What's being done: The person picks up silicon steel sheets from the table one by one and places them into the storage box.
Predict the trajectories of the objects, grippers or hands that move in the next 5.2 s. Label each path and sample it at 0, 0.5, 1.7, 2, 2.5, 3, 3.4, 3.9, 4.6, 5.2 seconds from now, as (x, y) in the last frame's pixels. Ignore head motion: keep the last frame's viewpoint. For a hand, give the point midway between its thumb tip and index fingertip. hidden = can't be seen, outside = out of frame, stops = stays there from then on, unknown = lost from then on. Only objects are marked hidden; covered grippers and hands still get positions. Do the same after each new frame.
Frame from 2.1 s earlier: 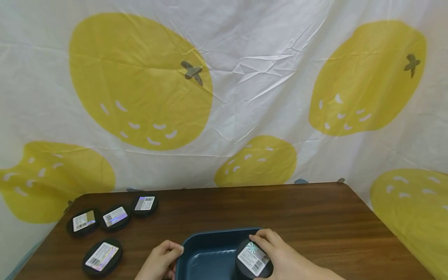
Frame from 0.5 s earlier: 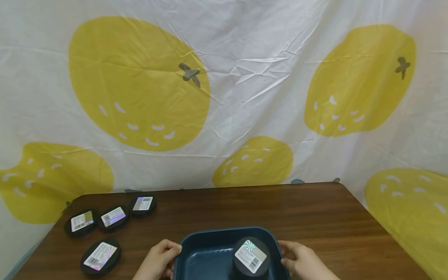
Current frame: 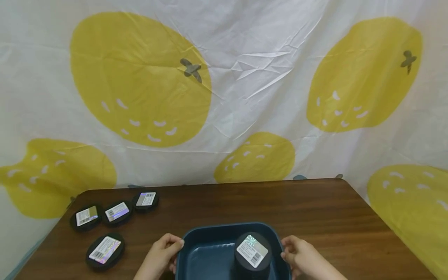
left hand: (184, 237) (183, 235) (176, 226) (171, 225) (163, 226) (147, 224) (133, 222) (115, 222) (113, 235) (113, 240)

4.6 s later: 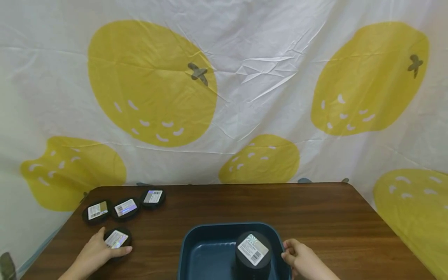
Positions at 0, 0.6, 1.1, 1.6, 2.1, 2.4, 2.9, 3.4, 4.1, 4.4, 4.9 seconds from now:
black round disc with barcode label: (116, 242) (116, 241) (117, 241) (125, 237) (137, 232) (148, 228) (168, 228) (184, 233) (204, 241) (208, 246) (212, 254)
left hand: (121, 230) (121, 235) (122, 235) (129, 228) (142, 223) (152, 219) (172, 220) (186, 226) (205, 234) (209, 238) (212, 248)

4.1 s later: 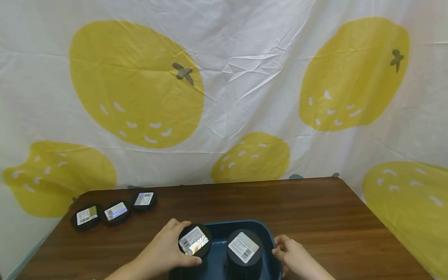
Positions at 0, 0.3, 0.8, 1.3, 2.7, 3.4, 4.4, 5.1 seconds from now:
black round disc with barcode label: (194, 241) (198, 246) (203, 254) (208, 263) stops
left hand: (196, 234) (201, 238) (203, 248) (206, 257) (203, 257) (211, 252) (194, 241) (174, 239)

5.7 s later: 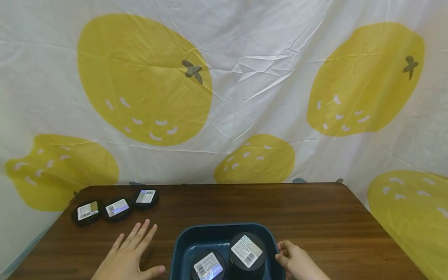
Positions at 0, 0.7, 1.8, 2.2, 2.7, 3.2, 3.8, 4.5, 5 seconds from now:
left hand: (164, 236) (144, 232) (108, 216) (98, 212) (89, 212) (89, 209) (89, 206) (98, 209) (95, 208)

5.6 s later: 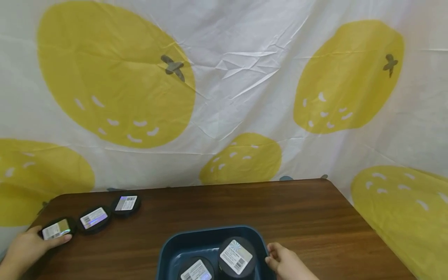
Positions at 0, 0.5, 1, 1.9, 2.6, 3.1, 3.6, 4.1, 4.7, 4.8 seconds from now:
black round disc with barcode label: (57, 230) (49, 239) (45, 246) (72, 247) (95, 247) (117, 248) (137, 248) (161, 252) (181, 262) (185, 264)
left hand: (66, 226) (57, 233) (52, 238) (79, 237) (101, 239) (121, 239) (141, 238) (164, 243) (183, 251) (186, 252)

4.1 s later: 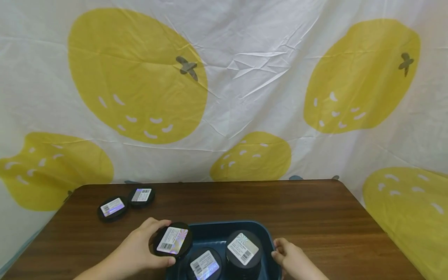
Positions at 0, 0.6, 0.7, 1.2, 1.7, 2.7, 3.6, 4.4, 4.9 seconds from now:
black round disc with barcode label: (172, 240) (191, 251) (194, 253) (202, 257) (205, 261) stops
left hand: (175, 233) (193, 241) (195, 242) (202, 248) (206, 252) (203, 253) (201, 244) (181, 247) (163, 242)

